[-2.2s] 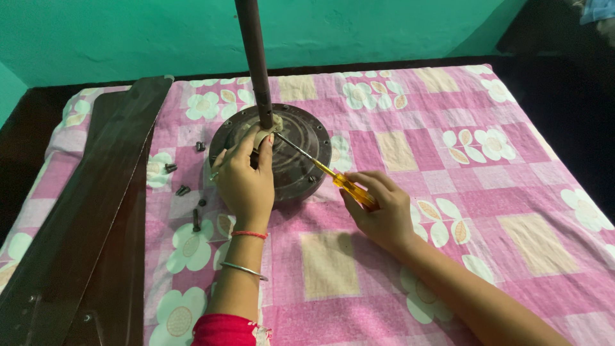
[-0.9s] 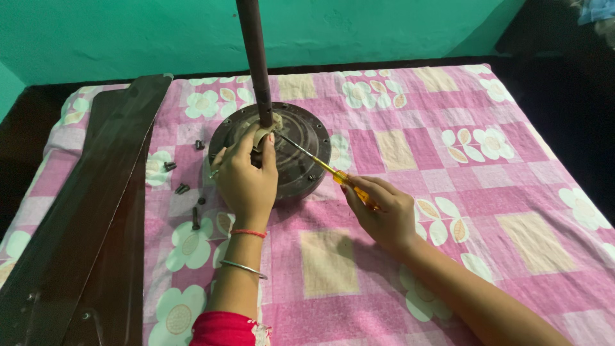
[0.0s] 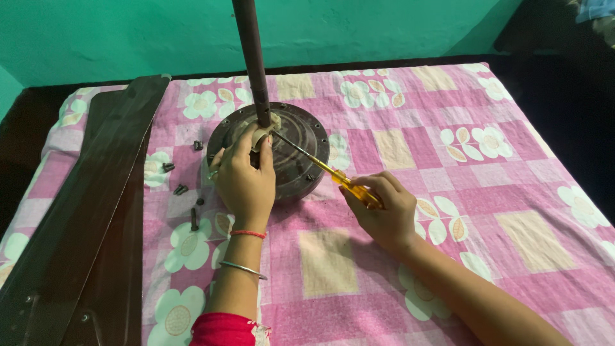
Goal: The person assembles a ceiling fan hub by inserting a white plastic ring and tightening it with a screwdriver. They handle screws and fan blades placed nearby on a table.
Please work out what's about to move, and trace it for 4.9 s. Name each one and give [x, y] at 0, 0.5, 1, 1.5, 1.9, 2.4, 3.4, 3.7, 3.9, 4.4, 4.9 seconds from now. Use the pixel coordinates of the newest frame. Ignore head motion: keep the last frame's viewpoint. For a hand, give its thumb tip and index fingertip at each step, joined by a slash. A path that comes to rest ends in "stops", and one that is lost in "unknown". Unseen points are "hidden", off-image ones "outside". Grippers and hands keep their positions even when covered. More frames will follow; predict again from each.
right hand: [346, 190]/[356, 179] [345, 191]/[355, 182] [345, 189]/[355, 180] [345, 189]/[353, 179] [344, 188]/[354, 178] [343, 189]/[351, 179] [341, 194]/[344, 179] [340, 193]/[348, 178] [341, 192]/[343, 180] [344, 190]/[344, 178] [344, 187]/[339, 176]

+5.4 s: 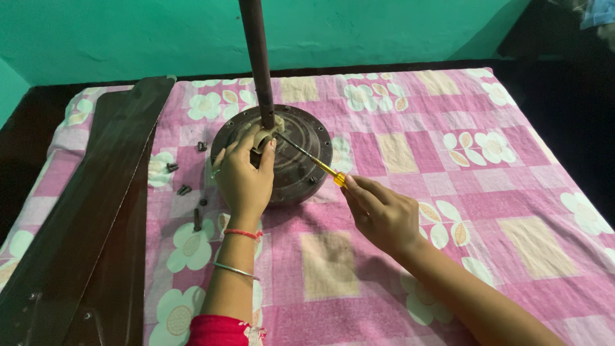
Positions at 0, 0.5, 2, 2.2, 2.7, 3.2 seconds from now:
yellow-handled screwdriver: [333, 174] [333, 177] [335, 172] [341, 181] [367, 211] [371, 211]
right hand: [344, 190]/[346, 179] [341, 193]/[341, 180] [344, 187]/[347, 171] [354, 194]/[347, 175] [385, 213]/[364, 195] [335, 164]/[333, 153]

